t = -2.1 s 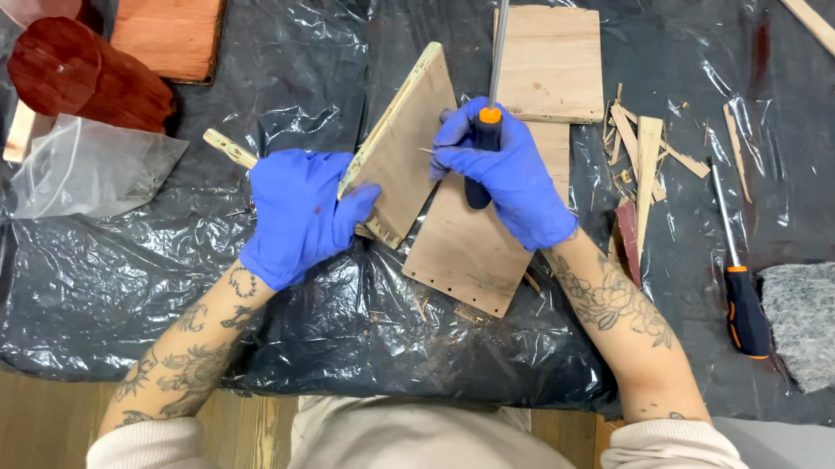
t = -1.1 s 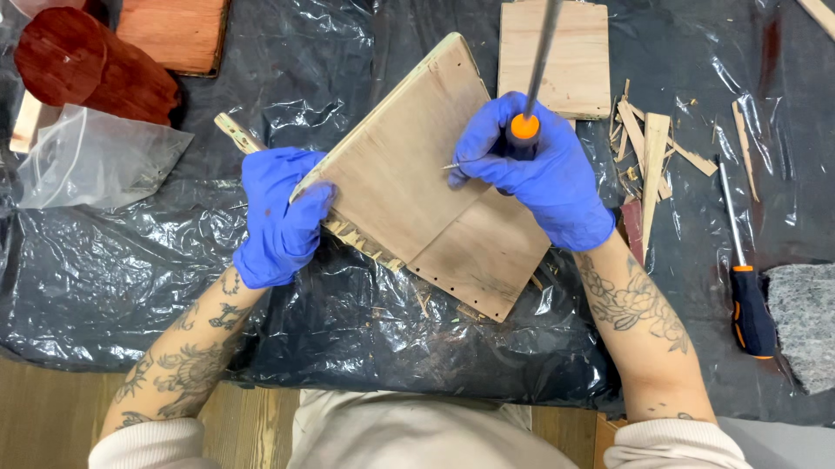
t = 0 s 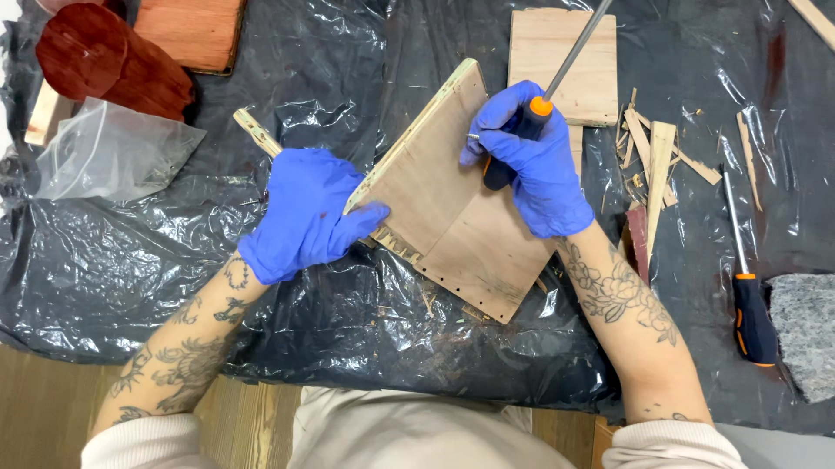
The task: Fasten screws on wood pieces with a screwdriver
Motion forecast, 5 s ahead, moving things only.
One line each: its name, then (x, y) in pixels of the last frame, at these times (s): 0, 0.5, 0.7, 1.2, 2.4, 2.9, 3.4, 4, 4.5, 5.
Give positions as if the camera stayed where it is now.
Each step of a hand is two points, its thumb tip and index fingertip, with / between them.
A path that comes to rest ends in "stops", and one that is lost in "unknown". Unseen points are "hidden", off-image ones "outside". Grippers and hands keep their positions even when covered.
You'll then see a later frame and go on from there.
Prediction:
orange and black screwdriver: (544, 102) (568, 79) (548, 88) (512, 121) (411, 237) (437, 223) (425, 238) (406, 252) (431, 253) (426, 242)
plywood panel with drilled holes: (423, 159) (422, 149) (415, 145) (425, 166) (433, 170) (440, 168) (437, 173) (437, 166) stops
plywood panel with drilled holes: (311, 186) (311, 176) (309, 177) (303, 171) (300, 191) (305, 191) (310, 190) stops
small metal screw: (474, 135) (510, 82) (481, 107) hidden hidden hidden (409, 258) hidden hidden hidden
left hand: (389, 208)/(338, 213) (391, 195)/(346, 209) (391, 207)/(347, 208) (409, 209)/(355, 214) (379, 243)/(368, 225) (378, 265)/(365, 227) (385, 265)/(368, 228) (404, 254)/(385, 232) (387, 261)/(373, 223) (388, 256)/(373, 228)
right hand: (477, 132)/(495, 124) (504, 94)/(507, 69) (482, 115)/(481, 96) (450, 173)/(445, 75) (431, 260)/(396, 193) (441, 264)/(429, 197) (422, 266)/(420, 194) (411, 263)/(404, 197) (398, 268)/(402, 210) (387, 272)/(396, 244)

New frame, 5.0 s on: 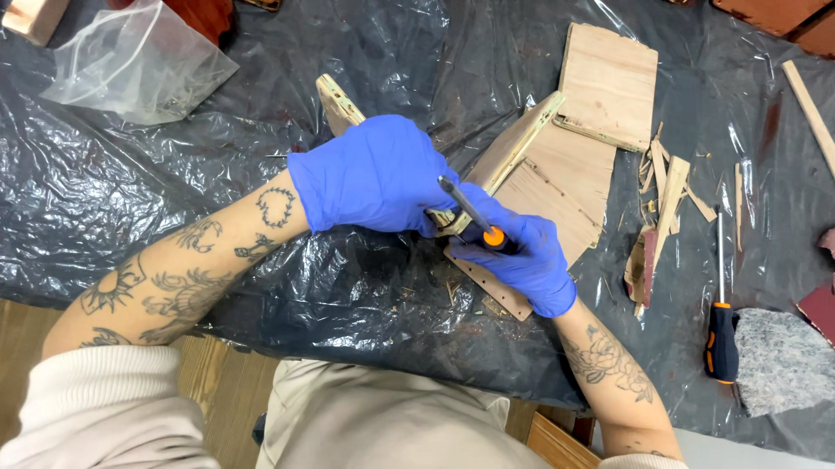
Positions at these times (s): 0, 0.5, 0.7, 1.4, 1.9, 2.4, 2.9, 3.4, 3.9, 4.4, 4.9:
orange and black screwdriver: (488, 229) (493, 227) (509, 225) (536, 229) (535, 230) (522, 229) (527, 234) (521, 229) (522, 238) (499, 254) (505, 241)
plywood panel with drilled holes: (511, 154) (509, 155) (516, 159) (530, 149) (528, 150) (516, 150) (519, 148) (520, 143) (533, 144) (494, 146) (497, 138)
plywood panel with drilled holes: (376, 156) (377, 155) (380, 153) (398, 153) (402, 152) (390, 150) (396, 171) (396, 158) (407, 150) (385, 178) (382, 178)
left hand: (443, 237)/(427, 207) (435, 237)/(437, 204) (436, 229)/(437, 203) (455, 220)/(455, 191) (458, 224)/(455, 193) (445, 239)/(445, 193) (473, 253)/(463, 206) (449, 240)/(448, 210) (484, 228)/(473, 190) (450, 238)/(439, 217) (466, 235)/(446, 219)
right hand: (441, 252)/(456, 226) (452, 250)/(463, 214) (459, 254)/(472, 199) (486, 248)/(517, 199) (483, 236)/(538, 187) (465, 233)/(522, 187) (478, 237)/(506, 191) (472, 237)/(497, 190) (490, 237)/(509, 201) (481, 237)/(481, 207) (477, 233)/(485, 195)

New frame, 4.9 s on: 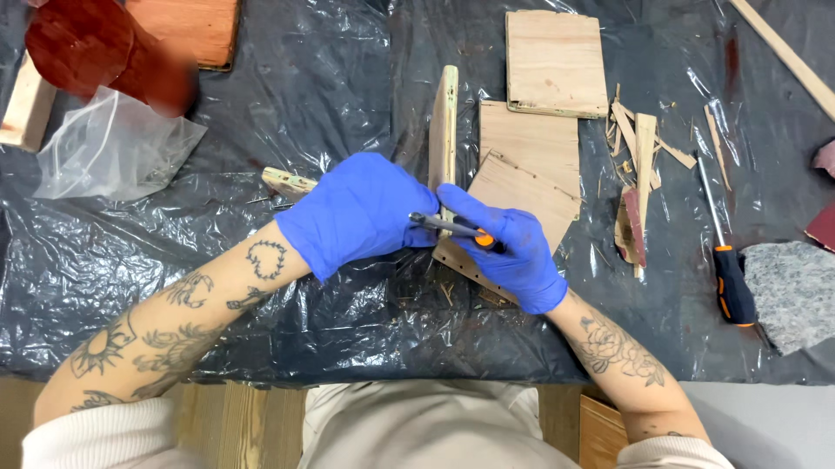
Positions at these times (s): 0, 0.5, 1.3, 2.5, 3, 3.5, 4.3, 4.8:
orange and black screwdriver: (475, 234) (481, 220) (486, 184) (506, 176) (564, 225) (576, 225) (580, 215) (580, 208)
plywood panel with drilled holes: (444, 141) (450, 133) (455, 109) (460, 101) (444, 106) (443, 106) (443, 107) (450, 108)
plywood panel with drilled holes: (347, 202) (350, 201) (347, 182) (359, 173) (352, 182) (351, 183) stops
small metal screw: hidden hidden hidden (463, 190) (458, 192) (450, 201) (447, 205) (443, 204)
left hand: (437, 237)/(417, 226) (439, 238)/(407, 217) (438, 207)/(408, 188) (458, 206)/(461, 153) (451, 200)/(436, 183) (450, 201)/(438, 184) (444, 201)/(436, 186) (437, 208)/(464, 162)
right hand: (447, 233)/(445, 196) (451, 213)/(454, 171) (455, 198)/(475, 143) (499, 208)/(481, 183) (580, 243)/(569, 202) (601, 242)/(585, 200) (605, 218)/(584, 186) (609, 212)/(582, 177)

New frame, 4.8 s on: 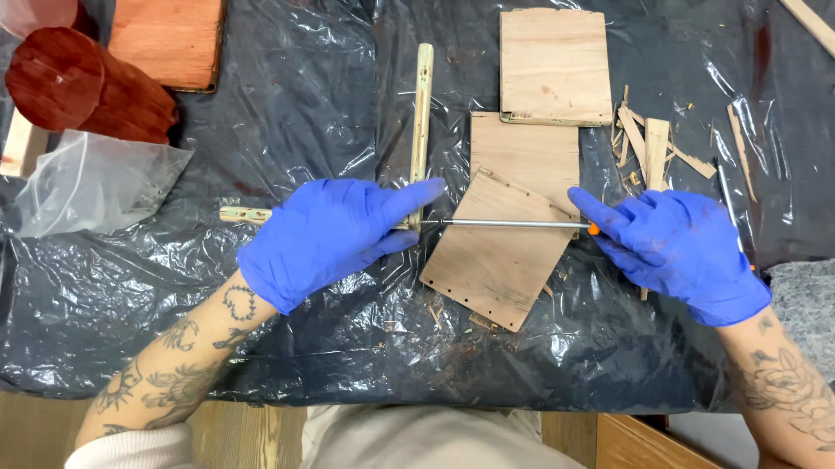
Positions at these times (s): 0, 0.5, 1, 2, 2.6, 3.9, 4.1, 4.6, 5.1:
orange and black screwdriver: (574, 225) (576, 231) (580, 240) (585, 240) (581, 250) (573, 237) (573, 237) (571, 245) (579, 234)
small metal screw: (429, 221) (435, 222) (441, 223) (449, 225) (450, 226) (443, 215) (443, 215) (438, 216) (442, 223)
left hand: (412, 234)/(436, 187) (403, 240)/(363, 213) (406, 236)/(373, 219) (400, 239)/(382, 223) (404, 239)/(387, 219) (415, 230)/(385, 218) stops
right hand: (607, 229)/(575, 193) (605, 240)/(600, 204) (609, 255)/(597, 213) (611, 260)/(614, 227) (607, 272)/(613, 251) (601, 260)/(599, 236) (602, 260)/(601, 233) (602, 264)/(594, 248) (613, 258)/(606, 216)

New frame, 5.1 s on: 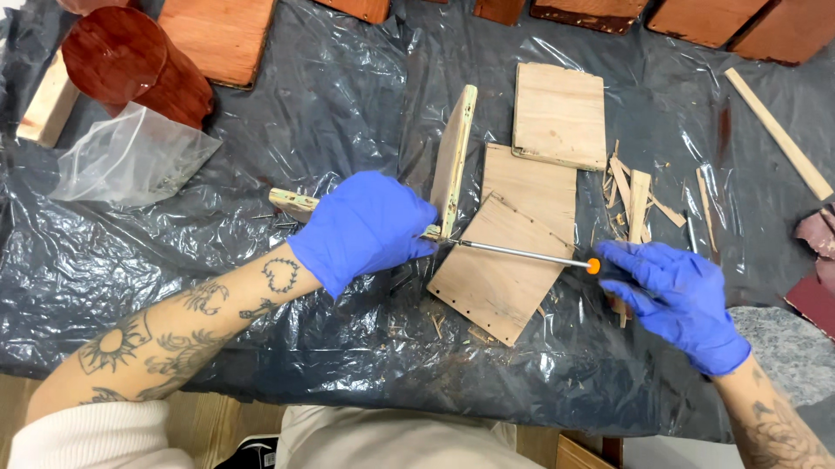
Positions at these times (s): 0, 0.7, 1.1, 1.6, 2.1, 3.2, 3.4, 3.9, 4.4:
orange and black screwdriver: (575, 263) (570, 271) (572, 276) (575, 265) (570, 272) (560, 285) (540, 292) (526, 308) (535, 307)
plywood panel with drilled holes: (354, 218) (357, 216) (357, 204) (359, 204) (357, 206) (353, 193) (345, 181) (342, 186) (338, 192)
small metal screw: (451, 241) (453, 240) (454, 232) (454, 233) (451, 229) (447, 226) (436, 224) (425, 236) (426, 241)
left hand: (432, 252)/(401, 227) (435, 253)/(404, 226) (435, 246)/(403, 217) (436, 246)/(404, 219) (422, 246)/(404, 216) (401, 228)/(393, 204) (391, 223)/(383, 198) (383, 234)/(380, 204) (385, 236)/(377, 208)
right hand: (604, 287)/(601, 249) (593, 307)/(592, 272) (606, 282)/(598, 263) (609, 286)/(587, 253) (607, 292)/(609, 266) (595, 323)/(574, 286) (591, 329)/(555, 300) (574, 340)/(540, 313) (572, 343)/(534, 307)

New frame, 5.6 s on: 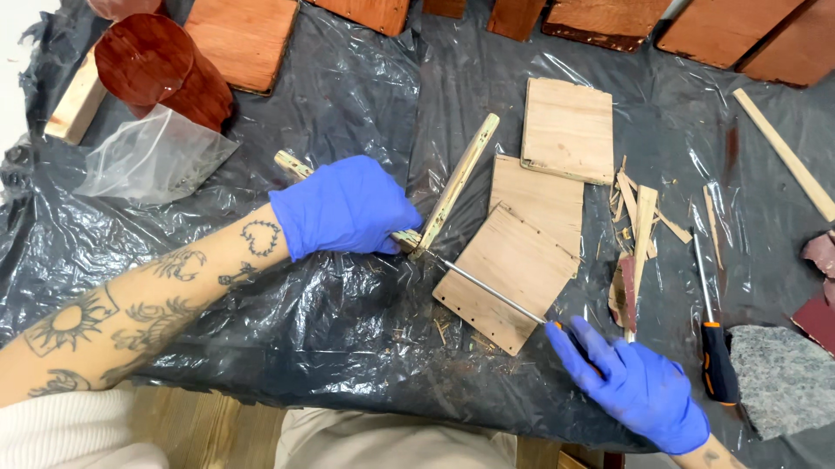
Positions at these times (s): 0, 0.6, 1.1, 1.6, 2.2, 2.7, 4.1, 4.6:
left hand: (391, 249)/(388, 224) (393, 246)/(390, 224) (397, 245)/(393, 223) (396, 247)/(394, 226) (409, 250)/(402, 226) stops
right hand: (608, 342)/(560, 321) (582, 367)/(568, 311) (570, 383)/(542, 326) (578, 363)/(562, 321) (583, 348)/(554, 324) (577, 365)/(560, 318) (578, 336)/(556, 305) (589, 344)/(566, 305)

